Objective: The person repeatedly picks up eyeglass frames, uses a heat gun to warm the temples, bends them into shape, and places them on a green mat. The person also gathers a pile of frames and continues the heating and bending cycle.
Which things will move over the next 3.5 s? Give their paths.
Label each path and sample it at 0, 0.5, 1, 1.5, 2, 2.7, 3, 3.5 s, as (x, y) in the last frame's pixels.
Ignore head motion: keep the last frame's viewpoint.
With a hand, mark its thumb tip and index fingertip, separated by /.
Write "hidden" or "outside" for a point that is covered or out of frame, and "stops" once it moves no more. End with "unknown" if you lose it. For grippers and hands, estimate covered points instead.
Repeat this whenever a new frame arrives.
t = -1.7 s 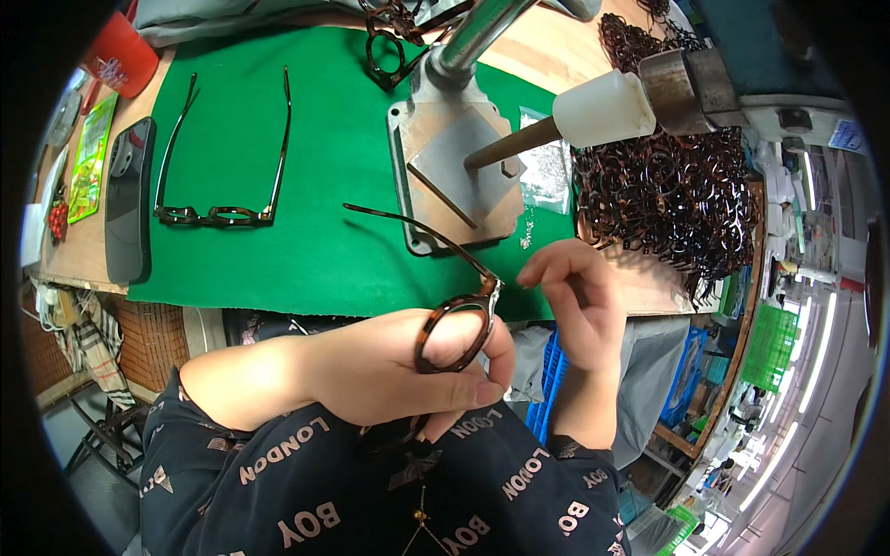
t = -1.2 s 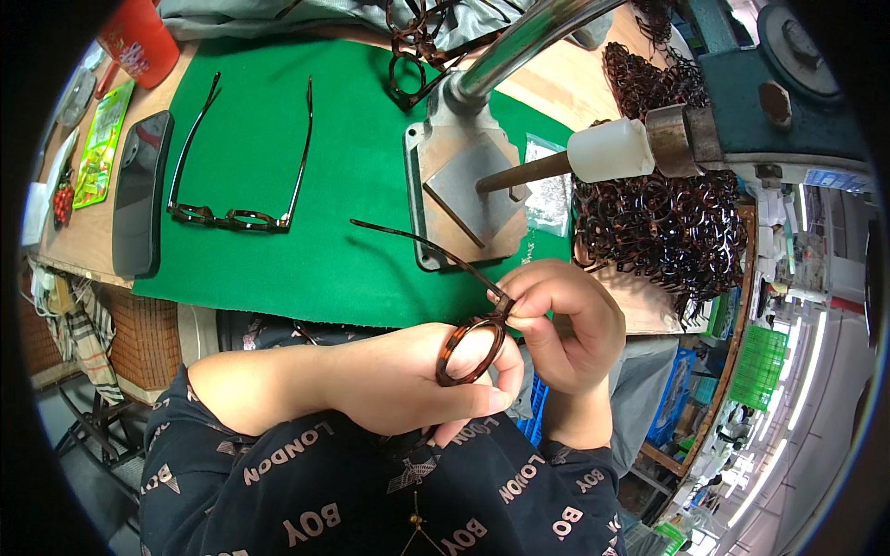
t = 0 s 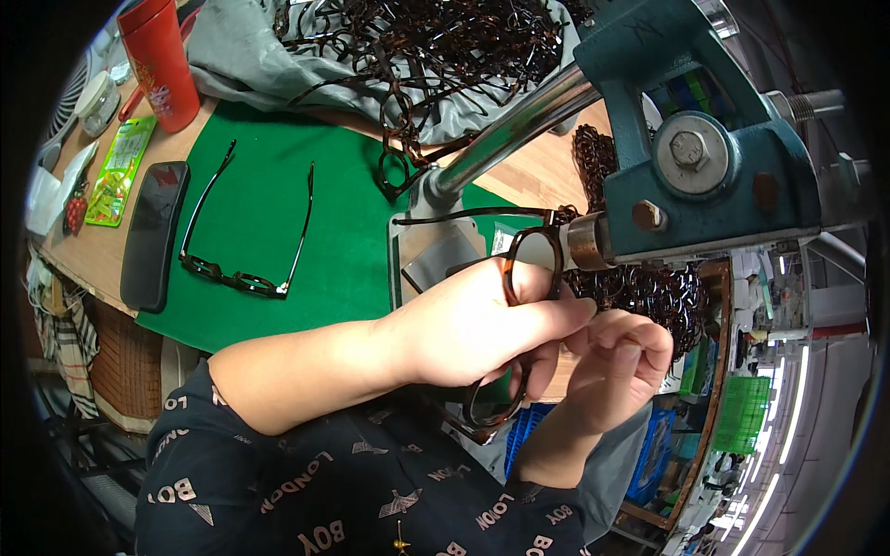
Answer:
tortoiseshell eyeglass frame: (521, 317) (565, 326) (531, 321) (290, 262) (259, 252) stops
tortoiseshell eyeglass frame: hidden hidden hidden hidden hidden (260, 262) (342, 190) (474, 278)
tortoiseshell eyeglass frame: (398, 160) (398, 160) (398, 160) (398, 160) (380, 134) (295, 176) stops
left hand: (584, 306)/(566, 358) (615, 292)/(603, 354) (593, 291)/(566, 363) (288, 267)/(279, 233) (288, 35)/(301, 7) (210, 350)/(297, 200) (357, 360)/(318, 166) (457, 399)/(465, 270)

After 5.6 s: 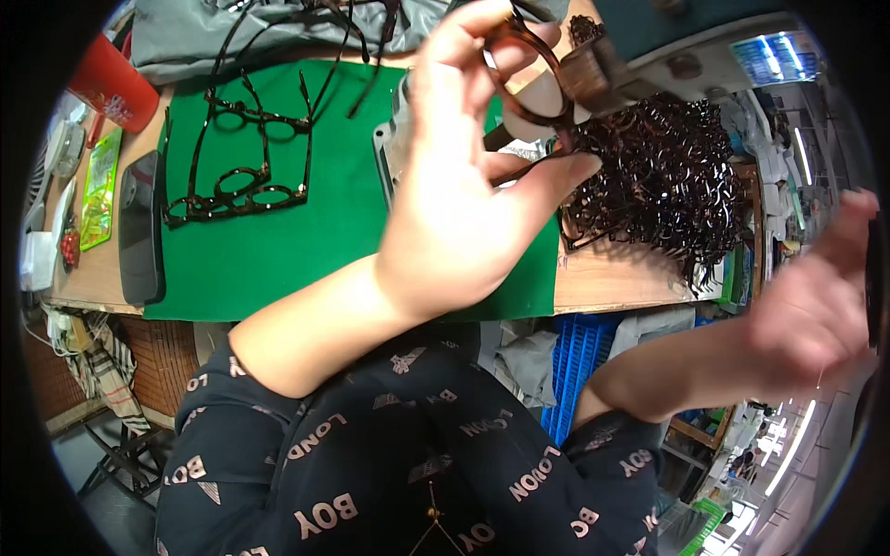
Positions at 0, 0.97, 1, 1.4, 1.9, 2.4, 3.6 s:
tortoiseshell eyeglass frame: (512, 28) (379, 352) (385, 357) (409, 366) (411, 363) (413, 361) (427, 366)
left hand: (578, 158)/outside (450, 375)/(450, 346) (453, 378)/(451, 352) (464, 376)/(467, 364) unknown

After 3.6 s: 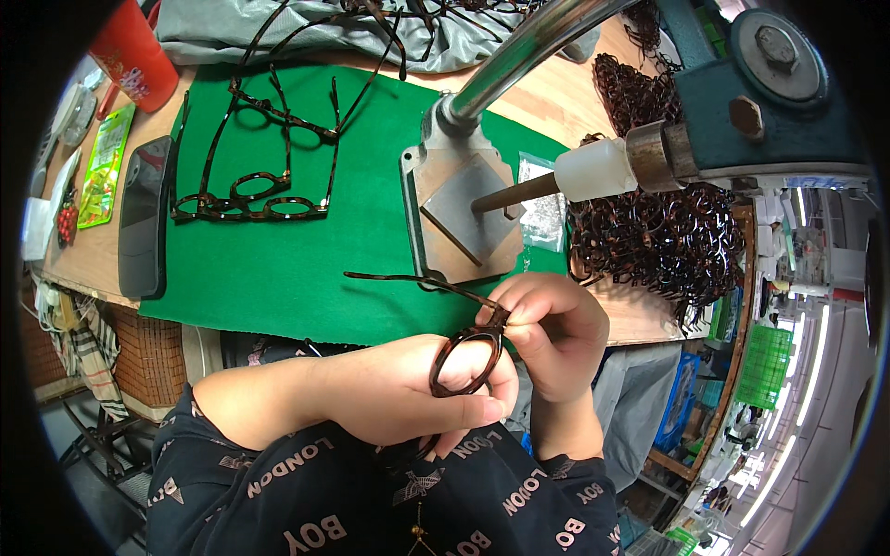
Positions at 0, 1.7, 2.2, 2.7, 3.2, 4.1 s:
tortoiseshell eyeglass frame: (448, 400) (621, 269) (533, 299) (478, 328) (313, 268) (252, 217)
left hand: (503, 413)/(495, 415) (655, 231)/(651, 298) (593, 271)/(577, 344) (500, 350)/(488, 321) (336, 277)/(328, 273) (255, 72)/(254, 59)

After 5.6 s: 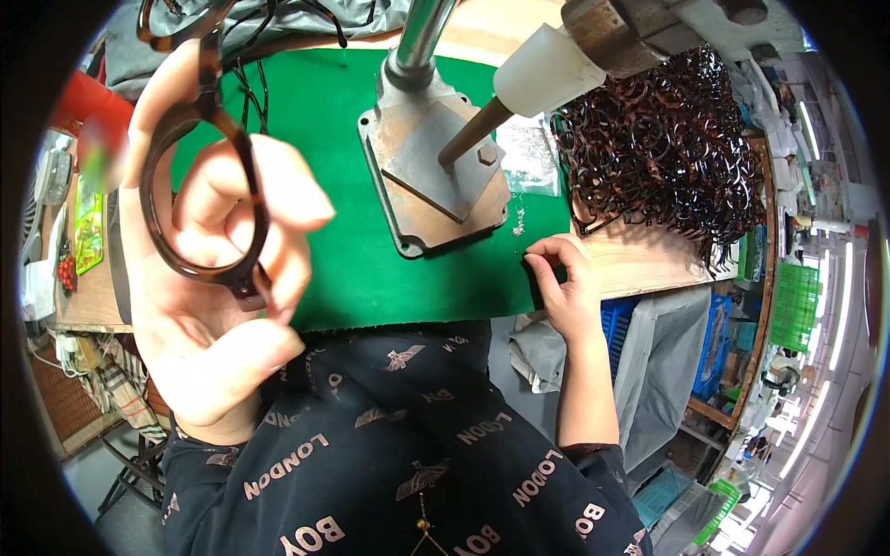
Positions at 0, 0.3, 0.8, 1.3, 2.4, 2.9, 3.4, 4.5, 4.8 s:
tortoiseshell eyeglass frame: (209, 76) (285, 92) (363, 103) (393, 122) (454, 155) (458, 149) (459, 148) (462, 139) (462, 84)
left hand: (294, 325)/(204, 66) (360, 296)/(240, 75) (409, 300)/(324, 90) (419, 304)/(356, 104) (444, 315)/(435, 153) (461, 315)/(442, 144) (461, 309)/(442, 139) (475, 323)/(443, 124) (515, 282)/(445, 57)
right hand: (528, 259)/(533, 255) (520, 257)/(526, 253) (531, 266)/(536, 262) (526, 266)/(531, 262) (454, 303)/(468, 295) (467, 292)/(477, 277) (471, 288)/(481, 276) (479, 292)/(488, 277) (520, 249)/(526, 217)

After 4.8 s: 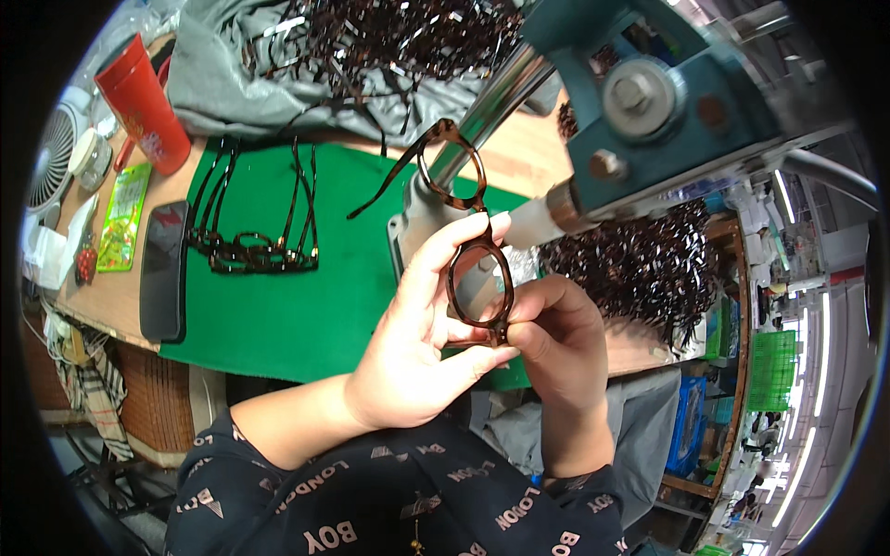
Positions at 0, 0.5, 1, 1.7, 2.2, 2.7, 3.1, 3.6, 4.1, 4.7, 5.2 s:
tortoiseshell eyeglass frame: (478, 220) (489, 148) (509, 141) (371, 259) (403, 418) (410, 422) (410, 426) (420, 423) (426, 423) (431, 421) (436, 422)
left hand: (504, 353)/(476, 211) (553, 256)/(493, 137) (553, 260)/(507, 129) (415, 377)/(415, 252) (451, 451)/(460, 433) (458, 438)/(468, 423) (458, 442)/(469, 427) (468, 443)/(474, 433) (474, 435)/(453, 451) (474, 436)/(477, 432) (485, 435)/(489, 430)

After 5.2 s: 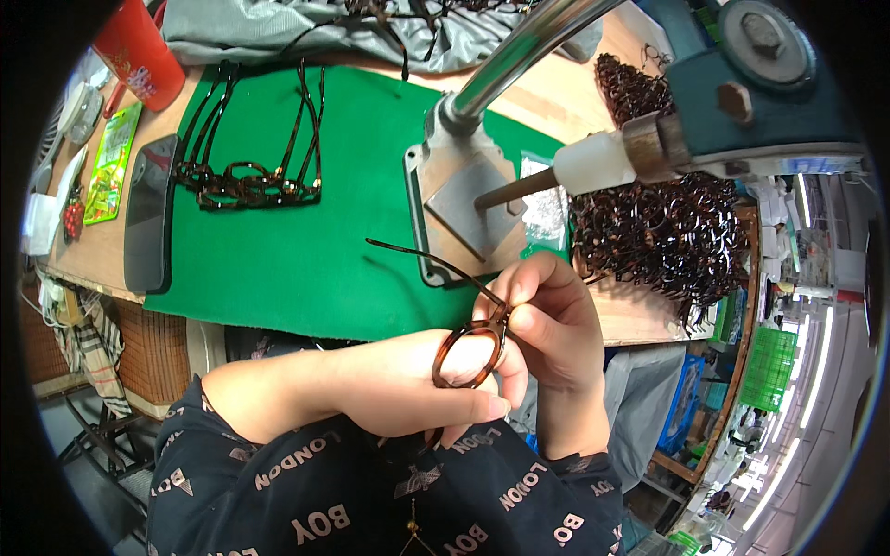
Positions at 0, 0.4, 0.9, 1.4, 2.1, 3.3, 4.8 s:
tortoiseshell eyeglass frame: (453, 391) (548, 267) (604, 247) (594, 224) hidden (296, 194) hidden
tortoiseshell eyeglass frame: hidden hidden hidden hidden hidden (162, 28) (399, 138)
left hand: (509, 410)/(511, 402) (628, 254)/(604, 308) (668, 209)/(647, 288) (665, 203)/(630, 281) (329, 92)/(300, 79) (115, 64)/(164, 24) (405, 301)/(355, 109)
right hand: (509, 319)/(518, 293) (641, 287)/(642, 274) unknown

